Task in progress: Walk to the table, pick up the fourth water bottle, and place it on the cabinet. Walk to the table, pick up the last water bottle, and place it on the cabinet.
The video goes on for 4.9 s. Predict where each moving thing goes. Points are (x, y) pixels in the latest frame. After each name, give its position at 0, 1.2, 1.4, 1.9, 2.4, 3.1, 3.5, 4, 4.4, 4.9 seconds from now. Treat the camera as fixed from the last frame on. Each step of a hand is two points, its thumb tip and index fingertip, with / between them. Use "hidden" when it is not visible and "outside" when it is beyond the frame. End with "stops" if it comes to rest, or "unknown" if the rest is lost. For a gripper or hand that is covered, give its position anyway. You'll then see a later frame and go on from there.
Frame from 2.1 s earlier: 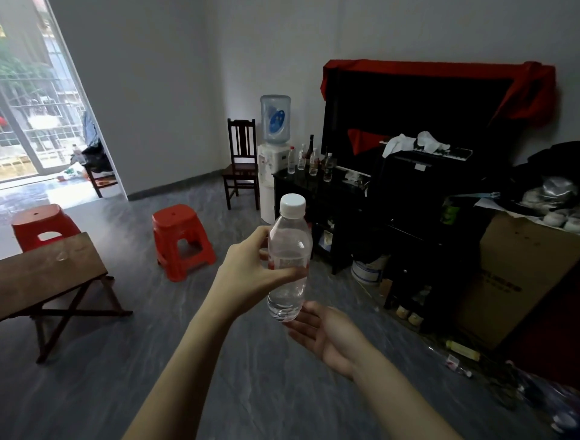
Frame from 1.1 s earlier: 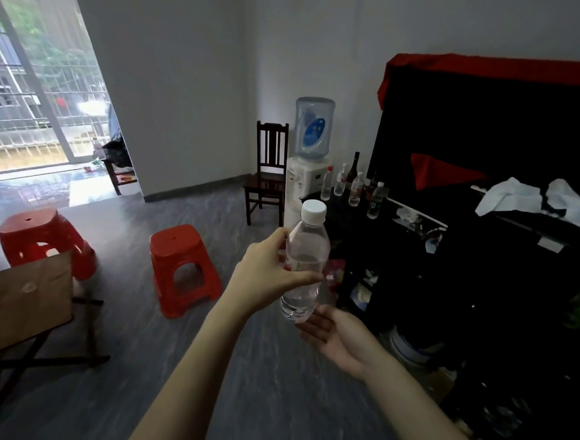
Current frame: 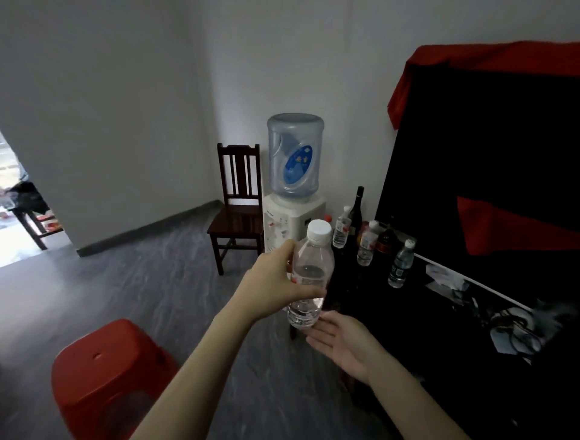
clear water bottle with white cap: (310, 275) (327, 226) (314, 238) (312, 251) (311, 243) (311, 243) hidden hidden hidden hidden
left hand: (327, 294)/(311, 258) (327, 226)/(334, 212) (315, 239)/(319, 228) (308, 254)/(317, 242) (299, 240)/(307, 230) (368, 190)/(372, 180) (400, 189)/(406, 176) (420, 203)/(424, 191) (459, 220)/(469, 207) (490, 371)/(520, 367)
right hand: (316, 316)/(305, 316) (325, 250)/(322, 245) (314, 257)/(311, 256) (312, 264)/(309, 264) (318, 244)/(313, 246) (400, 183)/(411, 172) (433, 189)/(451, 176) (457, 209)/(479, 200) (487, 231)/(523, 228) outside

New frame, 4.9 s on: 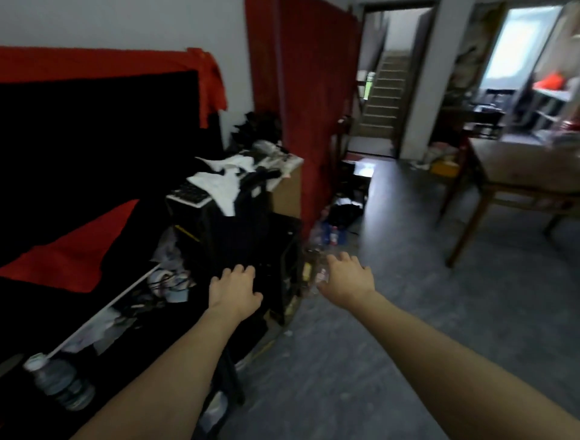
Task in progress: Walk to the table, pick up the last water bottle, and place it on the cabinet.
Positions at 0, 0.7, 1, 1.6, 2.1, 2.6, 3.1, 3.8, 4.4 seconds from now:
left hand: (260, 291)/(252, 274) (534, 302)/(515, 284) (577, 293)/(558, 275) outside outside/(573, 198) outside outside outside outside
right hand: (316, 280)/(327, 260) outside outside outside outside outside outside outside outside

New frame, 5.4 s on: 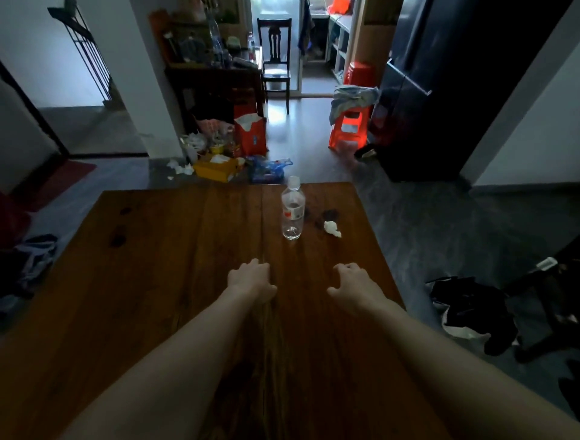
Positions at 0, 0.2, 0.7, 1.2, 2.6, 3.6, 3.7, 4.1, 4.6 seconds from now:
clear water bottle with white cap: (293, 210) (293, 210) (293, 210) (295, 206) outside hidden hidden hidden hidden
left hand: (276, 285)/(267, 273) (276, 270)/(268, 260) (298, 232)/(267, 208) (305, 217)/(293, 201) outside unknown
right hand: (326, 289)/(334, 264) (321, 274)/(327, 252) (308, 256)/(313, 240) (320, 257)/(322, 242) outside unknown

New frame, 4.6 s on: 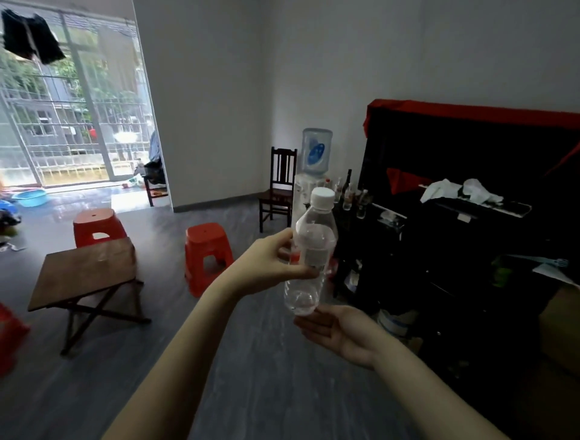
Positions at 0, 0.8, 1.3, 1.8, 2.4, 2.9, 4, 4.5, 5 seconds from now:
clear water bottle with white cap: (311, 253) (329, 182) (322, 170) (313, 161) (322, 160) (330, 168) (333, 196) (329, 203) (330, 201)
left hand: (317, 273)/(312, 242) (333, 185)/(333, 176) (323, 173)/(323, 166) (312, 163)/(315, 156) (320, 160)/(324, 156) (328, 167)/(333, 161) (330, 191)/(336, 189) (326, 200)/(333, 197) (325, 203)/(332, 201)
right hand: (314, 312)/(300, 310) (331, 217)/(325, 215) (324, 195)/(318, 195) (312, 180)/(308, 180) (320, 175)/(317, 176) (327, 181)/(324, 183) (331, 207)/(329, 206) (327, 213)/(327, 210) (330, 210)/(328, 211)

